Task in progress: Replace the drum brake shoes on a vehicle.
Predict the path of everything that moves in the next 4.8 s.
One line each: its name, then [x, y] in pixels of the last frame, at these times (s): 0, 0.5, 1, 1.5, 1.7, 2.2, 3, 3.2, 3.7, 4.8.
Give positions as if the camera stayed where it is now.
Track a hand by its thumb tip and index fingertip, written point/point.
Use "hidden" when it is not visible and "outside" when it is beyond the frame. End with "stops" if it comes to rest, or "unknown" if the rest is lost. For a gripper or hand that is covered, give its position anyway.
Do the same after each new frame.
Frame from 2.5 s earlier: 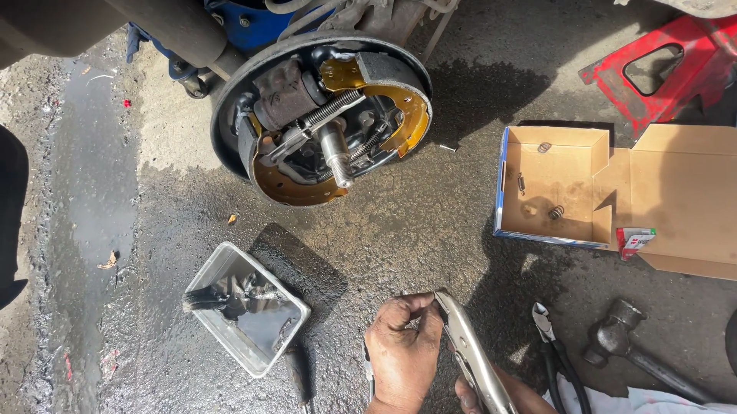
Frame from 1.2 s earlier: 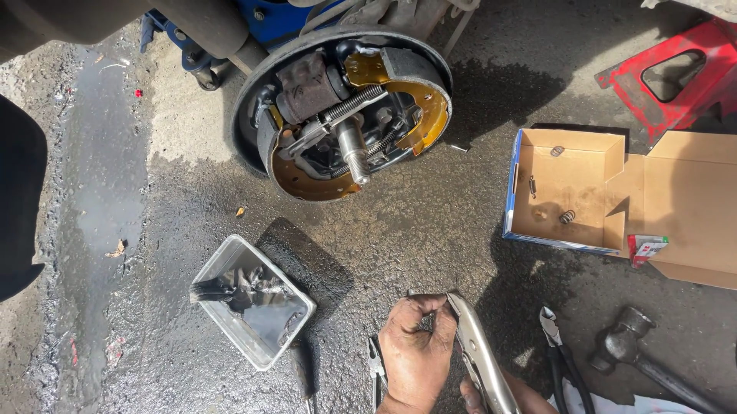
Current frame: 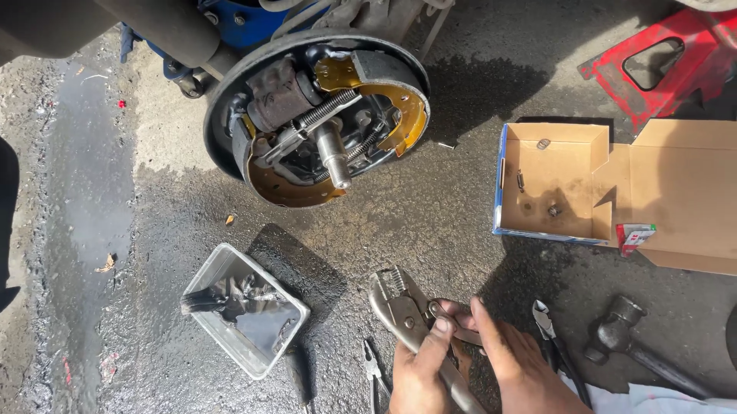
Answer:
silver locking pliers: [424, 336] [431, 327] [347, 321] [349, 322] [350, 322] [346, 320] [370, 327] [356, 320] [361, 324] [392, 331]
left hand: [447, 324]/[453, 311] [475, 375]/[468, 304] [394, 326]/[370, 283] [390, 328]/[370, 286] [388, 326]/[369, 287] [389, 328]/[368, 288] [406, 333]/[384, 296] [394, 325]/[373, 291] [399, 334]/[378, 296] [425, 330]/[413, 308]
right hand: [470, 391]/[483, 298] [475, 383]/[512, 329] [463, 364]/[462, 413] [474, 371]/[473, 410] [454, 396]/[468, 367] [456, 389]/[465, 367] [476, 388]/[489, 298] [459, 412]/[467, 360] [473, 375]/[473, 409] [464, 394]/[475, 334]

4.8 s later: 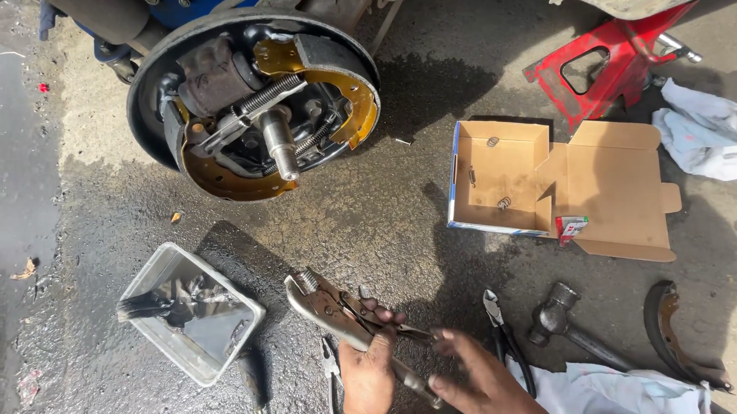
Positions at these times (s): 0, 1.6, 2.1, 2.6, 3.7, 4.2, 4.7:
silver locking pliers: [355, 331] [389, 339] [403, 343] stops
small coil hold-down spring: [503, 204] [503, 204] [503, 204] [503, 204] [503, 204] [503, 204] [488, 225]
gold brake shoe with grey lining: [191, 163] [191, 163] [191, 163] [196, 184] [195, 153] [205, 155] [198, 161]
left hand: [390, 330]/[378, 308] [428, 343]/[414, 338] [219, 218]/[99, 141] [201, 224]/[198, 163] [184, 205]/[192, 167] [204, 201]/[208, 165] [219, 196]/[211, 176]

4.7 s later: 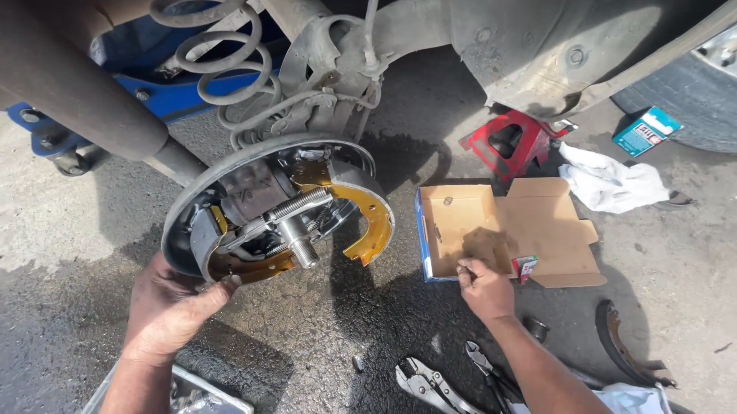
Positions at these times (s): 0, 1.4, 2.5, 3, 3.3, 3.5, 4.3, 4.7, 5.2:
silver locking pliers: [441, 392] [441, 392] [441, 392] [457, 403] [420, 384] [364, 380] [309, 333] stops
small coil hold-down spring: [464, 270] [261, 265] hidden hidden hidden hidden hidden hidden hidden
gold brake shoe with grey lining: [212, 251] [228, 248] [239, 246] [229, 246] [228, 246] [232, 244] stops
left hand: [238, 284]/[223, 263] [221, 298]/[222, 256] [248, 289]/[238, 258] [235, 285]/[223, 253] [234, 285]/[228, 255] [238, 284]/[228, 253] [241, 287]/[233, 255] [240, 290]/[234, 255] [233, 292]/[234, 254]
right hand: [462, 268]/[461, 258] [250, 287]/[250, 267] [408, 331]/[407, 321] outside/[479, 399] [431, 411]/[421, 398] outside/[376, 402] [329, 389]/[336, 340] [331, 380]/[341, 335] [319, 381]/[323, 333]

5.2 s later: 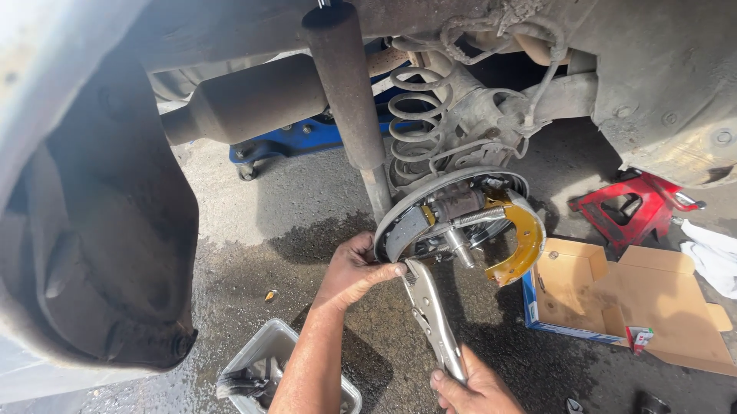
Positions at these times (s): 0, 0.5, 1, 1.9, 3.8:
gold brake shoe with grey lining: [402, 238] [404, 237] [410, 234] [420, 237] [420, 237]
left hand: [402, 271]/[392, 249] [399, 276]/[392, 249] [404, 272]/[391, 242] [405, 235]/[404, 231] [400, 245]/[401, 241]
right hand: [431, 374]/[433, 337] [435, 366]/[435, 349] [444, 359]/[437, 336] [453, 350]/[444, 317] [440, 357]/[437, 328]

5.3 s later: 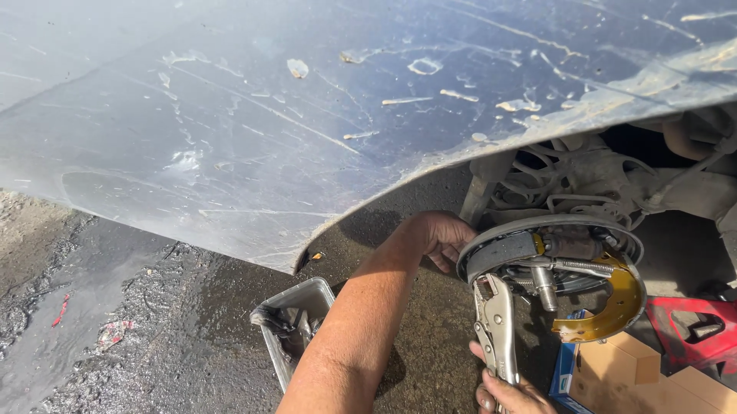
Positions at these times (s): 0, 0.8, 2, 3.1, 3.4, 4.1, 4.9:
silver locking pliers: [497, 338] [495, 342] [504, 375] [490, 378] [481, 379] [474, 390] [486, 364]
left hand: [488, 249]/[479, 252] [493, 252]/[479, 250] [512, 264]/[501, 267] [510, 264]/[500, 266] [503, 273]/[499, 268] [489, 272]/[493, 269] [484, 265]/[491, 257]
right hand: [487, 374]/[474, 353] [483, 374]/[480, 350] [482, 375]/[481, 357] [469, 380]/[462, 364] [459, 380]/[453, 366] [450, 397]/[449, 384] [468, 368]/[470, 354]

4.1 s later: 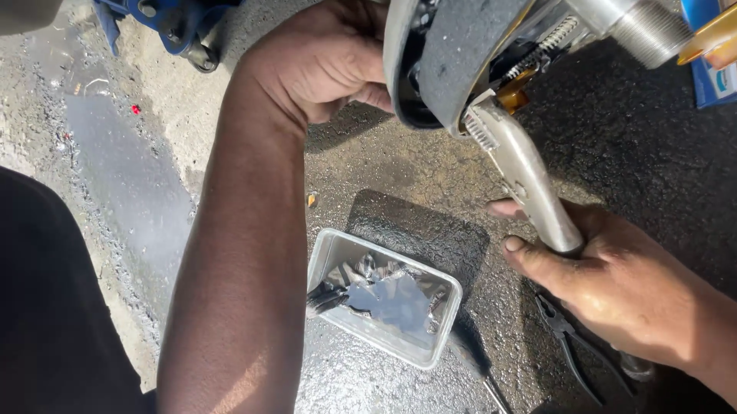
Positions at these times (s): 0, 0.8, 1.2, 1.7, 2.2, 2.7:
silver locking pliers: [547, 219] [540, 192] [551, 180] [638, 210] outside outside
left hand: [423, 73]/[432, 44] [380, 123]/[395, 54] [456, 171]/[370, 64] [627, 229]/[502, 176] outside outside
right hand: [522, 263]/[510, 234] [515, 233]/[507, 187] [526, 222]/[511, 151] [618, 238]/[598, 221] outside outside

